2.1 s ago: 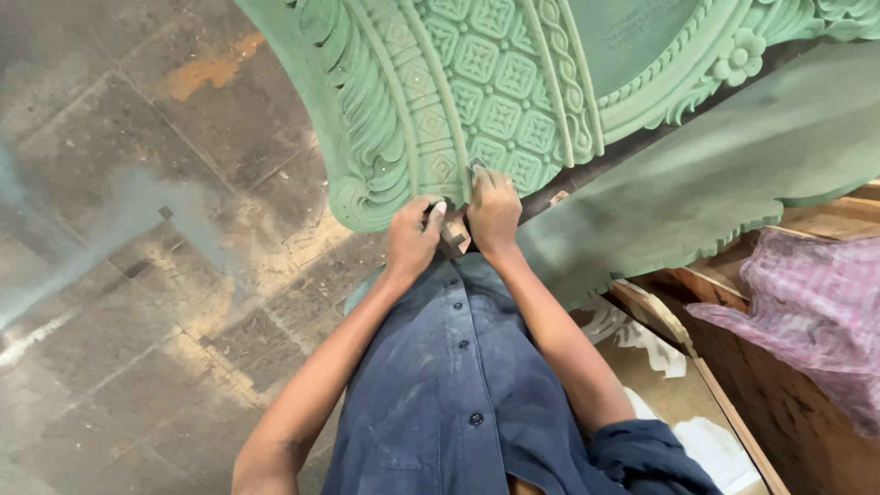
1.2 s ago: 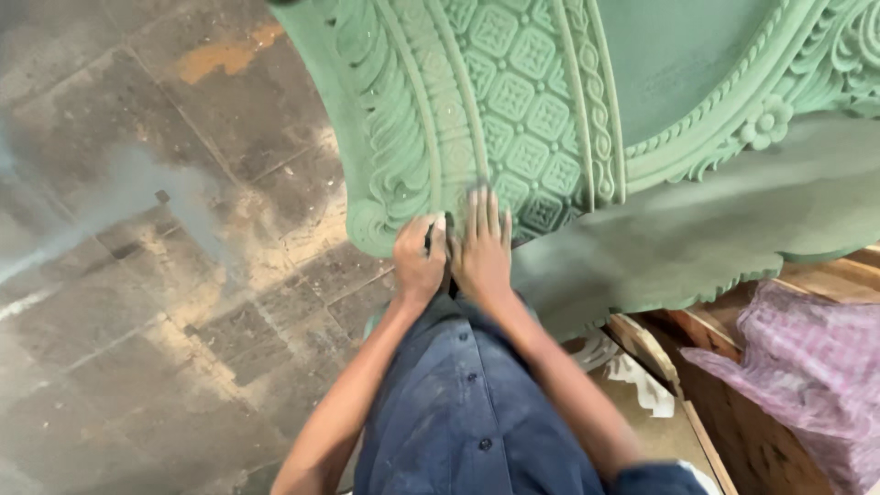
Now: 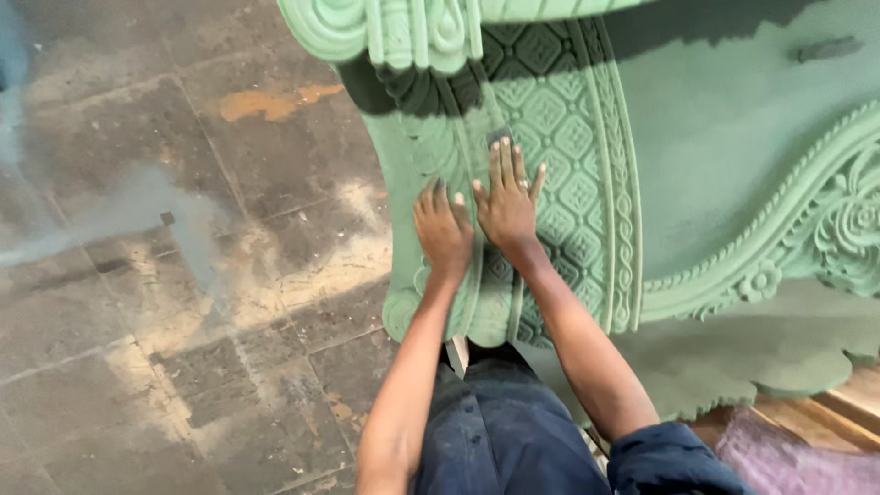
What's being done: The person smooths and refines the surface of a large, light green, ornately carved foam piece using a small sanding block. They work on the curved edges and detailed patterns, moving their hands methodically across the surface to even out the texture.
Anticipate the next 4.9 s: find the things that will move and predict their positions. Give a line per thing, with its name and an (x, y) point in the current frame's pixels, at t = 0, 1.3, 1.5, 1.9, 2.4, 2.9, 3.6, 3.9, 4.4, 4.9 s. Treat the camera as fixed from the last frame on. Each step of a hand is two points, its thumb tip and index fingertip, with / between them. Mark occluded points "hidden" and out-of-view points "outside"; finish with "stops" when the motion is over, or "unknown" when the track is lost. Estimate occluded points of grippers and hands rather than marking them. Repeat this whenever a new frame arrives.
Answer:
folded grey sandpaper pad: (499, 142) (502, 345) (500, 323) (475, 403) (532, 459) (508, 439) (521, 411) (483, 392) (443, 355) (454, 399)
left hand: (461, 202)/(447, 186) (497, 285)/(517, 260) (501, 292)/(522, 267) (481, 349)/(514, 327) (483, 319)/(509, 291) (516, 435)/(533, 399) (502, 428)/(488, 415) (443, 366)/(454, 347) (419, 310)/(456, 310) (423, 292)/(456, 286)
right hand: (480, 186)/(501, 148) (472, 395)/(498, 352) (487, 362)/(502, 327) (476, 432)/(484, 396) (520, 476)/(545, 449) (513, 454)/(527, 424) (529, 422)/(545, 388) (483, 386)/(497, 371) (415, 352)/(448, 350) (444, 377)/(475, 377)

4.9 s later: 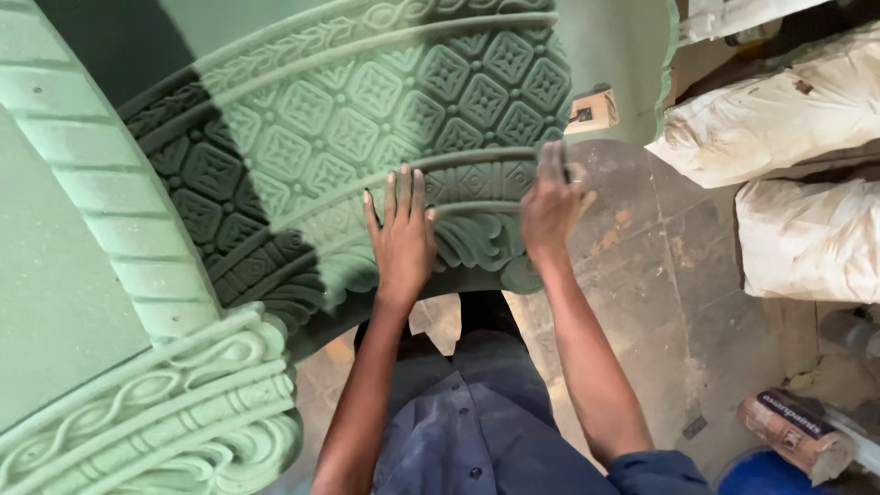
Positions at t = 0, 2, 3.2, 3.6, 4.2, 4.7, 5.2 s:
folded grey sandpaper pad: (553, 158) (334, 160) (504, 105) (590, 70) (588, 28) (570, 42) (482, 45)
left hand: (426, 206)/(415, 167) (343, 324)/(310, 301) (497, 91)/(490, 96) (505, 110)/(506, 136) (497, 106)/(469, 117) (506, 104)/(462, 125) (499, 109)/(457, 130)
right hand: (527, 171)/(527, 132) (367, 195)/(342, 151) (527, 110)/(521, 89) (603, 88)/(600, 75) (600, 43)/(583, 34) (578, 58)/(557, 46) (510, 57)/(487, 52)

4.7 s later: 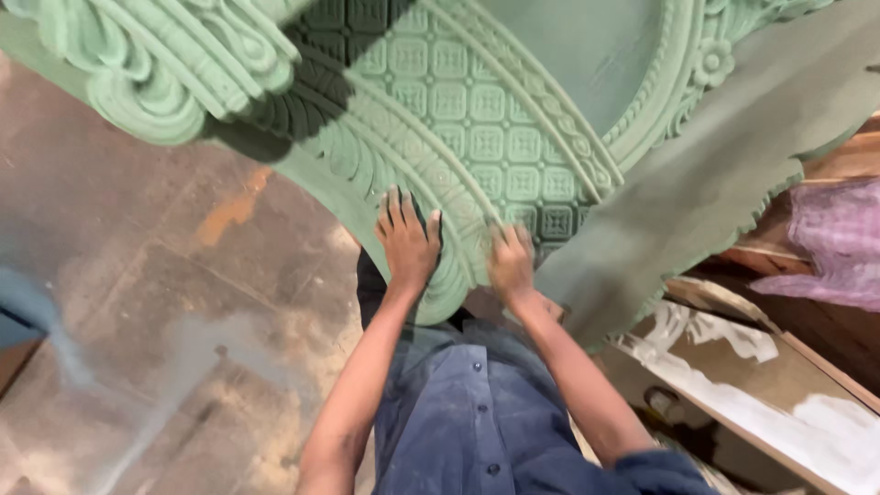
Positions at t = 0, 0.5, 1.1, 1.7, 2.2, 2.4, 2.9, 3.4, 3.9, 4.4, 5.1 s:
folded grey sandpaper pad: (498, 231) (463, 175) (400, 109) hidden hidden hidden (536, 271) (484, 255) (466, 211) (461, 187) (456, 207)
left hand: (435, 210)/(405, 189) (428, 208)/(400, 188) (415, 201)/(394, 176) (430, 201)/(406, 173) (431, 198)/(406, 172) (432, 208)/(410, 178) (425, 205)/(407, 180) (422, 208)/(405, 185) (416, 208)/(405, 187) (409, 206)/(401, 184) (457, 237)/(438, 208)
right hand: (493, 243)/(490, 224) (468, 198)/(460, 180) (418, 130)/(399, 106) (318, 55)/(307, 25) (323, 56)/(314, 28) (350, 67)/(335, 55) (537, 288)/(532, 267) (476, 265)/(476, 255) (466, 236)/(459, 211) (465, 214)/(454, 184) (466, 209)/(462, 191)

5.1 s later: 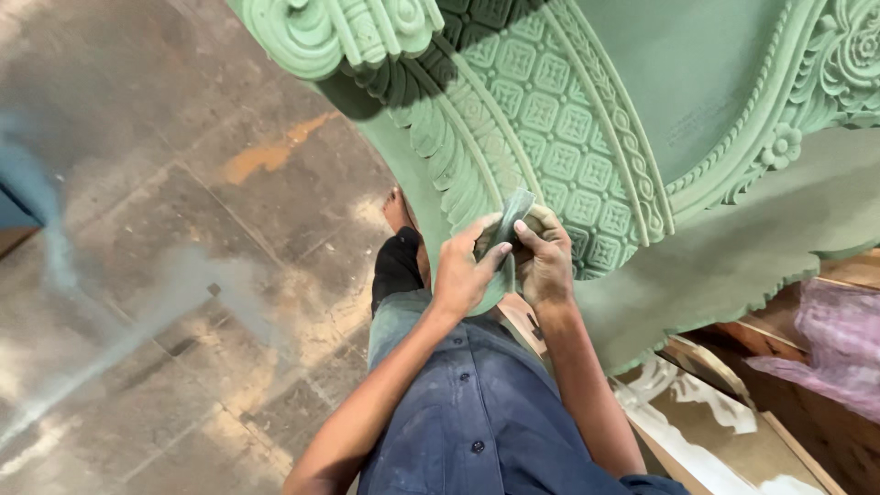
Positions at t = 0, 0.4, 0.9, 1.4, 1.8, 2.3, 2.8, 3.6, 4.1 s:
folded grey sandpaper pad: (513, 220) (518, 238) (546, 254) (566, 268) (573, 269) (577, 288) (571, 294) (578, 310) (572, 294)
left hand: (509, 247)/(498, 216) (511, 255)/(500, 228) (545, 283)/(552, 255) (562, 302)/(573, 273) (559, 306)/(574, 268) (564, 329)/(579, 281) (542, 289)/(551, 282) (556, 323)/(565, 261) (557, 329)/(564, 255)
right hand: (520, 225)/(519, 207) (526, 235)/(531, 225) (545, 263)/(552, 237) (567, 282)/(571, 252) (565, 286)/(567, 262) (590, 294)/(576, 276) (617, 291)/(596, 282) (602, 296)/(603, 272) (585, 309)/(605, 263)

